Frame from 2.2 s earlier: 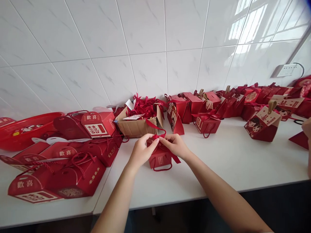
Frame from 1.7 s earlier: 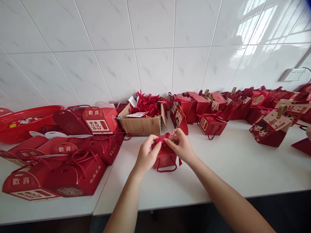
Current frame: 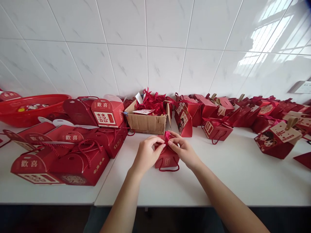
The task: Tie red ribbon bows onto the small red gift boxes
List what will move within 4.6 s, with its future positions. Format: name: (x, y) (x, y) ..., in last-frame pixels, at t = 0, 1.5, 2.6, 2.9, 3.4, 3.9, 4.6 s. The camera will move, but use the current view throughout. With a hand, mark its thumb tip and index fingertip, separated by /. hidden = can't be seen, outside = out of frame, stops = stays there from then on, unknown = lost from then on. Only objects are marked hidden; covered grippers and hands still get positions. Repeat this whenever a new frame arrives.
small red gift box with cord handles: (167, 157) (167, 157) (162, 163) (161, 162) (162, 160) stops
red satin ribbon: (167, 138) (166, 139) (166, 150) (164, 151) (162, 150) (160, 153) (163, 153)
left hand: (163, 144)/(165, 145) (164, 146)/(165, 146) (158, 149)/(161, 151) (156, 148)/(160, 152) (154, 149)/(158, 152) (157, 146)/(162, 152) (159, 143)/(158, 150)
right hand: (168, 141)/(166, 147) (168, 142)/(166, 149) (174, 153)/(170, 150) (171, 145)/(167, 142) (165, 145)/(162, 145) (167, 148)/(159, 156) (172, 148)/(161, 156)

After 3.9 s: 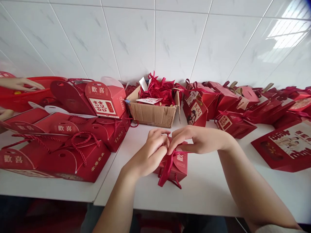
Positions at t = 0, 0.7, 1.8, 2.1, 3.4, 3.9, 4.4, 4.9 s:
small red gift box with cord handles: (173, 165) (174, 163) (177, 164) (177, 163) stops
red satin ribbon: (170, 155) (173, 155) (178, 152) stops
left hand: (166, 145)/(171, 153) (169, 142)/(166, 150) (176, 150)/(161, 154) (174, 149)/(164, 155) (177, 145)/(160, 152) (179, 148)/(159, 153) (176, 143)/(166, 153) (164, 141)/(166, 151)
right hand: (179, 150)/(169, 160) (185, 150)/(171, 160) (187, 145)/(181, 147) (191, 142)/(177, 150) (190, 150)/(183, 159) (192, 139)/(190, 148) (191, 140)/(182, 137) (183, 139)/(177, 140)

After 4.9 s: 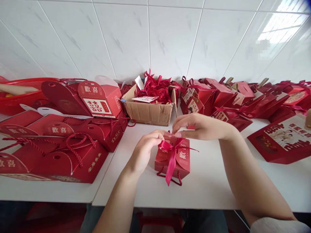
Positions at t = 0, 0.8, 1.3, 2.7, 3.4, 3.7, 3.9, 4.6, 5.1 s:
left hand: (160, 138)/(162, 149) (161, 146)/(166, 145) (165, 153)/(166, 153) (167, 144)/(170, 144) (164, 141)/(169, 143) (168, 146)/(171, 143) (167, 144)/(171, 142) (161, 146)/(167, 149) (169, 148)/(167, 141)
right hand: (179, 136)/(173, 137) (176, 148)/(172, 149) (174, 160)/(172, 157) (172, 143)/(173, 151) (172, 141)/(178, 148) (171, 139)/(175, 146) (171, 138)/(174, 144) (170, 141)/(171, 147) (169, 140)/(173, 147)

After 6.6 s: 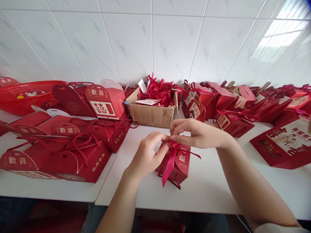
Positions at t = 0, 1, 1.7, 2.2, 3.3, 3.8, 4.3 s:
red satin ribbon: (175, 148) (168, 149) (167, 150) (168, 151) (170, 151) (167, 153) (163, 153)
left hand: (167, 143)/(169, 145) (165, 142)/(165, 142) (155, 144)/(157, 147) (171, 144)/(161, 152) (171, 146)/(166, 150) (154, 129)/(158, 149) (165, 138)/(161, 148)
right hand: (173, 140)/(178, 146) (180, 149)/(175, 150) (183, 149)/(179, 149) (179, 150)/(189, 146) (184, 147)/(192, 142) (180, 132)/(179, 133) (168, 154)/(169, 154)

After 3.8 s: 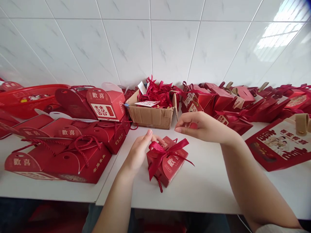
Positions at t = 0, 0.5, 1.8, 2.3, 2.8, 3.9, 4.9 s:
small red gift box with cord handles: (168, 162) (167, 163) (166, 164) (166, 163) (165, 162) (202, 166) (222, 126)
red satin ribbon: (166, 153) (162, 154) (162, 155) (165, 154) (163, 153) (202, 151) (223, 114)
left hand: (152, 130)/(157, 150) (163, 139)/(160, 149) (161, 137)/(159, 146) (151, 130)/(157, 143) (140, 136)/(143, 145) (178, 168)/(180, 160) (188, 178)/(192, 176)
right hand: (177, 132)/(177, 134) (166, 155)/(168, 155) (168, 153)/(172, 154) (186, 156)/(186, 150) (185, 133)/(185, 135) (194, 179)/(219, 152) (210, 128)/(227, 119)

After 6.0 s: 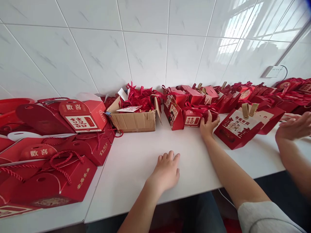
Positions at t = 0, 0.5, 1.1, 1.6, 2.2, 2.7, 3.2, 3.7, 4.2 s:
small red gift box with cord handles: (209, 116) (210, 113) (215, 103) (197, 104) stops
right hand: (203, 119)/(209, 112) (204, 119)/(215, 110) (207, 111)/(237, 101) (189, 111)/(211, 99) (185, 113)/(205, 104) (187, 113)/(207, 102) (187, 114)/(207, 103) (185, 115)/(207, 104) (185, 118)/(207, 109)

